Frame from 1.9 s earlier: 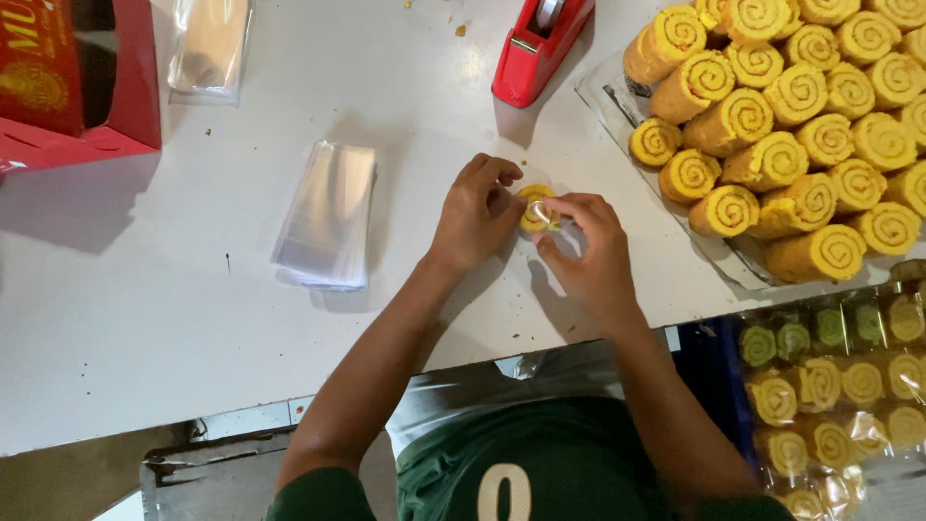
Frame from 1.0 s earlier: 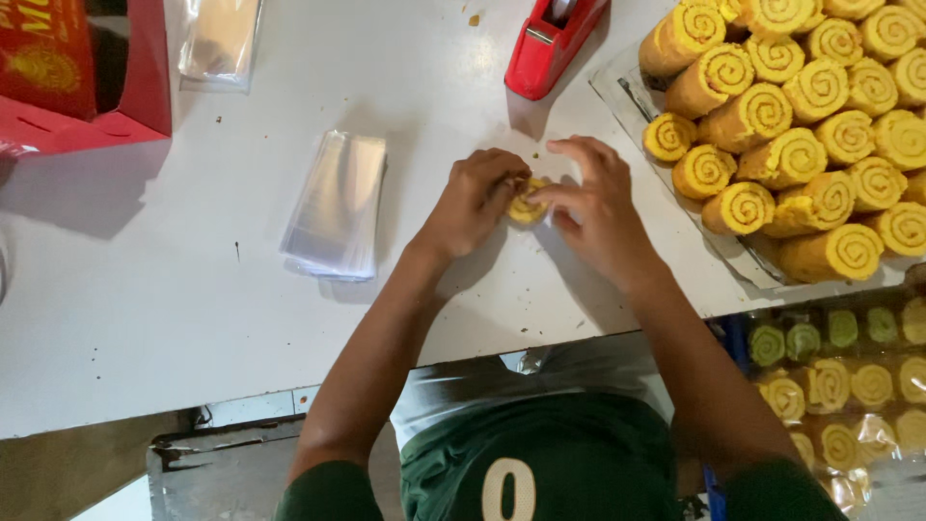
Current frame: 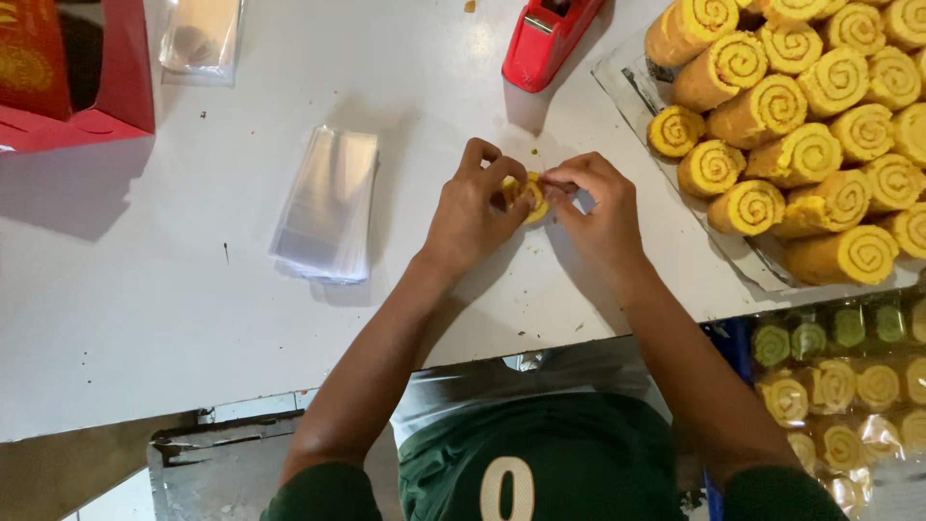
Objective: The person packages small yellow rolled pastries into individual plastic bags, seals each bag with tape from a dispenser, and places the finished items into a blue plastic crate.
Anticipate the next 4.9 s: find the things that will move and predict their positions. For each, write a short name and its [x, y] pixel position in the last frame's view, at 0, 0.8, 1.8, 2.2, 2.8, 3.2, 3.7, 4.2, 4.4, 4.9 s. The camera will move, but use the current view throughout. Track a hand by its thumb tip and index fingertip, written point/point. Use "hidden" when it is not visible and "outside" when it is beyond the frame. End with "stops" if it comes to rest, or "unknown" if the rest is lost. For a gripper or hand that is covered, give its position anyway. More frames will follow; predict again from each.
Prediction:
piece of clear tape: hidden hidden [532, 23] [527, 82] [523, 95] [530, 158] [546, 192] [538, 199] [538, 200] hidden
right hand: [545, 186]/[543, 177] [555, 176]/[557, 154] [530, 35]/[525, 40] [526, 77]/[527, 97] [520, 86]/[517, 93] [530, 151]/[531, 151] [548, 188]/[546, 207] [544, 192]/[541, 211] [543, 191]/[545, 212] [550, 189]/[549, 206]

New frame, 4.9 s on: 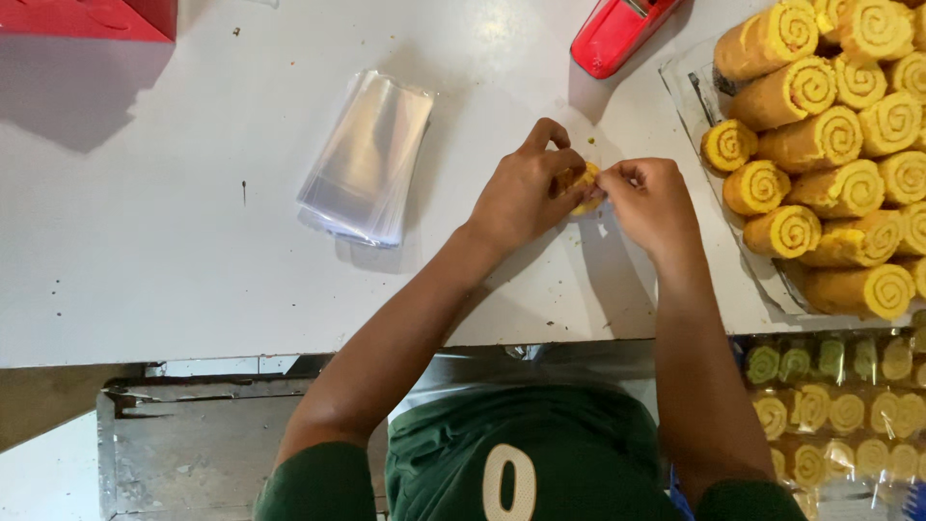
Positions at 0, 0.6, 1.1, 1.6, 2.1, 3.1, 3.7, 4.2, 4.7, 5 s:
yellow rolled pastry in clear wrapper: [583, 187] [585, 185] [586, 182] [586, 179] [585, 182] [589, 179] [776, 359] [854, 511] [830, 492] hidden
left hand: [581, 195]/[578, 175] [581, 194]/[576, 178] [586, 201]/[578, 179] [583, 201]/[578, 176] [583, 203]/[582, 175] [572, 187]/[568, 132] [802, 379]/[816, 321] [870, 507]/[900, 498] [851, 511]/[871, 511] [871, 442]/[889, 436]
right hand: [604, 181]/[598, 198] [599, 182]/[603, 199] [603, 189]/[601, 196] [603, 180]/[602, 198] [595, 192]/[599, 205] [586, 209]/[610, 180] [754, 365]/[764, 347] [827, 511]/[832, 507] [797, 492]/[812, 494] [887, 484]/[917, 478]

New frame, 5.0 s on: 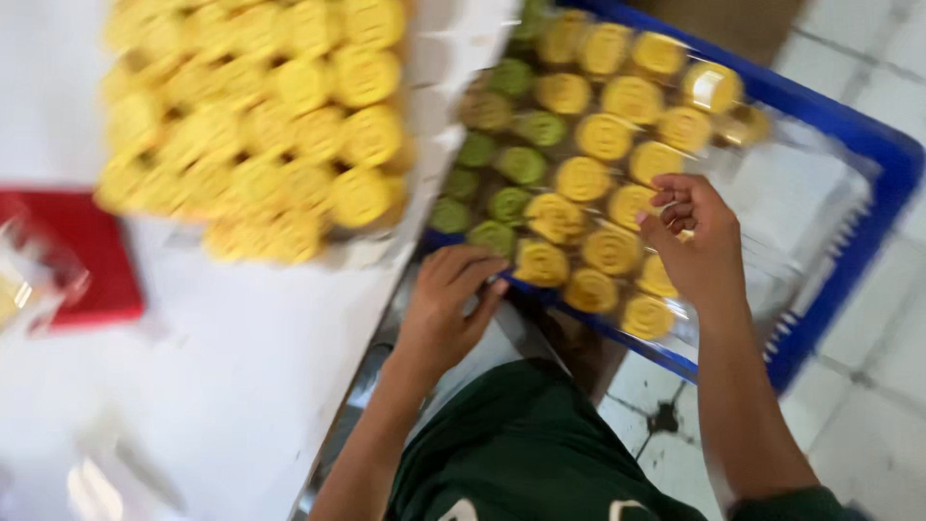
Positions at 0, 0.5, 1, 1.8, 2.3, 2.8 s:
yellow rolled pastry: [226, 239] [226, 239] [226, 239] [226, 239] [232, 251] [191, 394]
clear plastic bag: hidden hidden outside [191, 384] [209, 382] [200, 400]
left hand: [508, 285]/[510, 266] outside outside [192, 421]/[155, 400] [188, 416]/[159, 398] [184, 419]/[150, 403]
right hand: [644, 220]/[657, 184] [257, 432]/[236, 409] [195, 508]/[173, 489] [247, 257]/[189, 247] [240, 258]/[215, 250] [184, 397]/[166, 383]

